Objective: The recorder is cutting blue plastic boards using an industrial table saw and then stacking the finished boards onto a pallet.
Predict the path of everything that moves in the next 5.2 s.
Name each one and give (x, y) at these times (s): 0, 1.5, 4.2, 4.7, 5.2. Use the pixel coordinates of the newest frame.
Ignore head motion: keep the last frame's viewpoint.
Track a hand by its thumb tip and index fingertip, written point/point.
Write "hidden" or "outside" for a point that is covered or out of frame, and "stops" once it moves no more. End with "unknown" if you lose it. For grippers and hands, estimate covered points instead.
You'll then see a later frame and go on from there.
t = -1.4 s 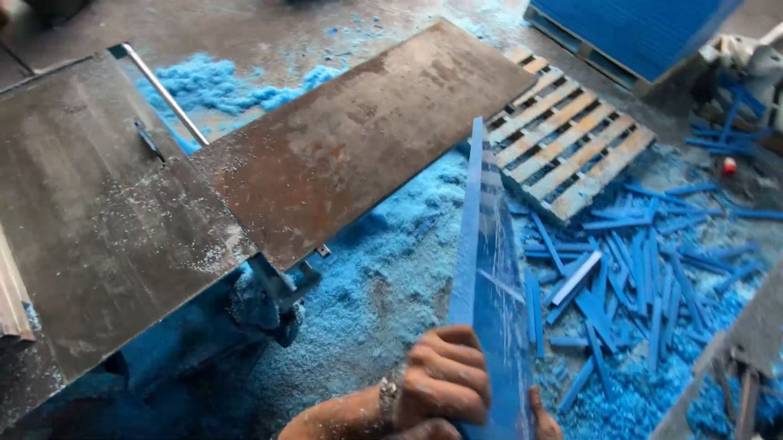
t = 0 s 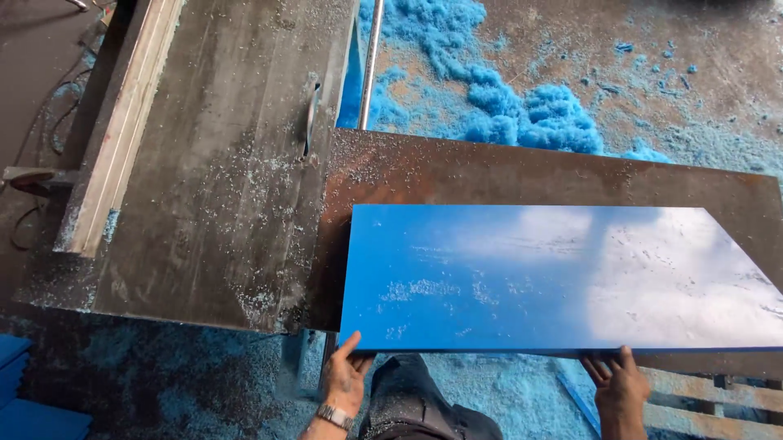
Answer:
blue plastic board: (557, 279) (320, 256) (320, 256) (320, 256) (314, 249)
left hand: (355, 335)/(360, 333) (693, 374)/(683, 376) (357, 95)/(362, 95) (269, 138)/(274, 138) (287, 192)/(278, 185)
right hand: (627, 344)/(614, 347) outside (355, 19)/(362, 27) (270, 56)/(273, 63) (201, 104)/(215, 102)

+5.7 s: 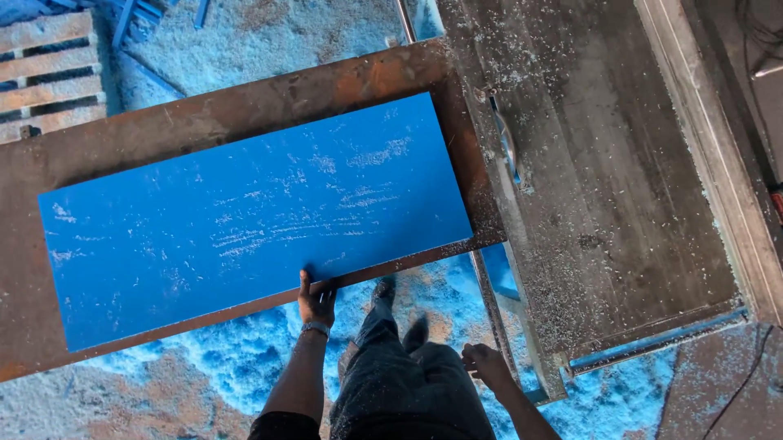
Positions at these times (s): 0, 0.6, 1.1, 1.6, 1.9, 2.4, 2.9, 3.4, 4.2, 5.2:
blue plastic board: (259, 222) (284, 271) (350, 282) (395, 315) (374, 330) (484, 302) (518, 263) (546, 250) (572, 264) (563, 244)
rusty sliding saw table: (226, 214) (255, 254) (343, 253) (364, 283) (305, 302) stops
left hand: (299, 275)/(315, 271) (327, 326)/(339, 345) (260, 325)/(258, 335) (204, 321)/(175, 338) (195, 348)/(188, 363) (299, 316)/(283, 344) (419, 322)/(389, 312) (505, 334)/(481, 313) (387, 295)/(361, 300) (394, 250)/(373, 263)
right hand: (468, 347)/(463, 357) (433, 317)/(425, 333) (449, 328)/(443, 341) (486, 374)/(477, 390) (507, 356)/(501, 373) (631, 345)/(610, 368) (706, 253)/(704, 267) (719, 165)/(709, 182) (702, 315)/(679, 335) (714, 291)/(694, 313)

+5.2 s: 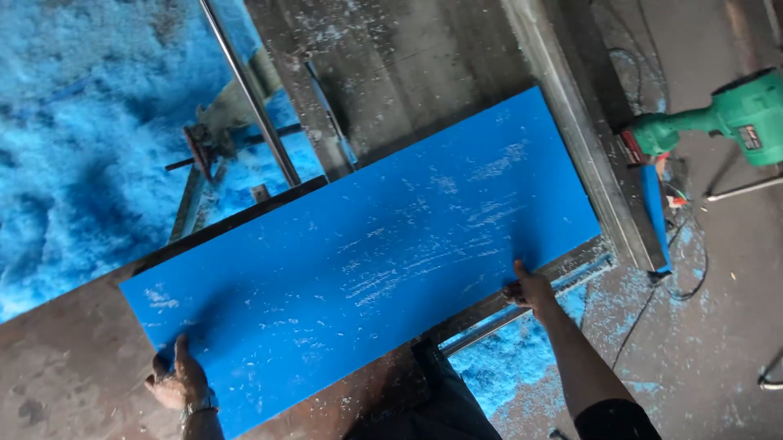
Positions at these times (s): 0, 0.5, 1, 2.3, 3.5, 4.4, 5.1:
blue plastic board: (373, 259) (372, 249) (399, 228) (355, 228) (360, 223) (358, 206) (368, 199)
rusty sliding saw table: (159, 361) (159, 361) (159, 361) (260, 309) (222, 323) (252, 284) (162, 346)
left hand: (178, 338)/(163, 360) (182, 322)/(168, 338) (232, 325)/(178, 341) (326, 341)/(288, 305) (325, 331)/(287, 297) (325, 321)/(289, 279) (318, 331)/(283, 288)
right hand: (515, 261)/(508, 286) (518, 247)/(509, 272) (514, 237)/(526, 260) (483, 253)/(488, 205) (482, 246)/(484, 200) (488, 228)/(483, 186) (480, 229)/(474, 187)

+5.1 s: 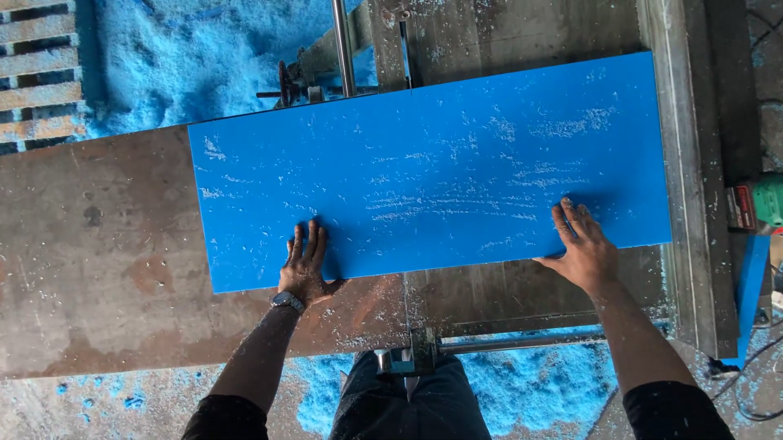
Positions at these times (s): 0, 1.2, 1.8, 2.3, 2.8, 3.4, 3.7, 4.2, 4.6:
blue plastic board: (434, 177) (426, 172) (403, 156) (424, 153) (414, 147) (396, 114) (400, 109) (268, 98) (256, 82)
short blue plastic board: hidden hidden hidden hidden hidden hidden hidden (512, 34) outside
rusty sliding saw table: (171, 244) (216, 223) (255, 202) (197, 234) (191, 224) (250, 177) (205, 182) (200, 153) (189, 169)
left hand: (339, 280)/(323, 228) (342, 269)/(324, 216) (341, 258)/(315, 207) (338, 264)/(315, 213) (331, 258)/(308, 204) (329, 230)/(296, 172) (325, 222)/(299, 165) (311, 192)/(280, 133) (302, 172)/(268, 114)
right hand: (538, 256)/(553, 210) (542, 249)/(558, 202) (531, 232)/(556, 184) (534, 222)/(543, 171) (533, 214)/(541, 163) (524, 186)/(542, 131) (532, 175)/(539, 119) (532, 126)/(540, 64) (550, 49)/(563, 31)

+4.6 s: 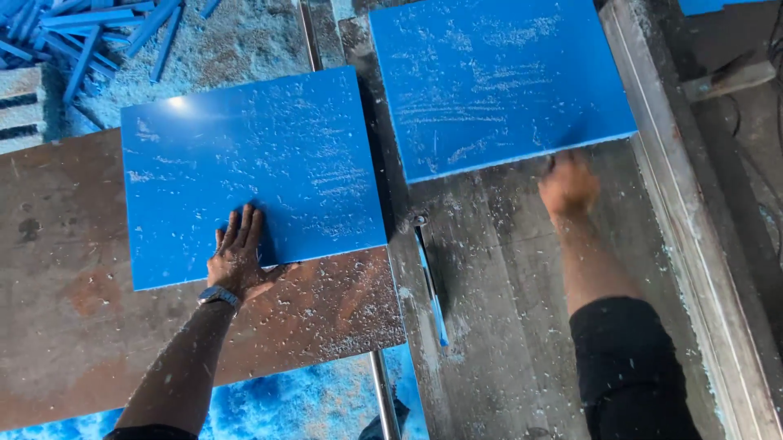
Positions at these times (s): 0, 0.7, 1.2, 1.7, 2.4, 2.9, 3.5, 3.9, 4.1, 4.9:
blue plastic board: (251, 177) (246, 139) (248, 128) (237, 163) (192, 266) (186, 329) outside outside outside outside
rusty sliding saw table: (165, 263) (47, 226) (16, 185) stops
left hand: (287, 267)/(259, 209) (271, 212)/(256, 168) (244, 171)/(248, 162) (174, 84)/(152, 105) (94, 280)/(103, 297) (106, 282)/(122, 291) (295, 429)/(287, 397) outside outside (244, 328)/(241, 333)

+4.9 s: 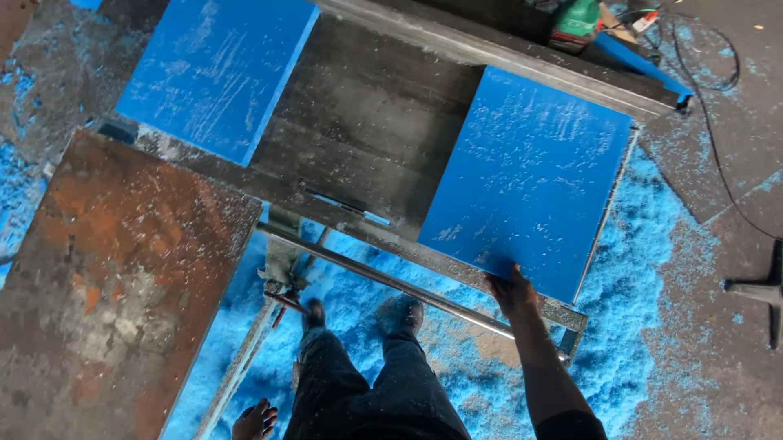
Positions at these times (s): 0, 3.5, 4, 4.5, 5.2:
blue plastic board: (532, 181) hidden (483, 192) (483, 192) (461, 185)
left hand: (263, 395)/(270, 403) outside outside/(281, 436) (404, 404)/(398, 393) (532, 281)/(511, 235)

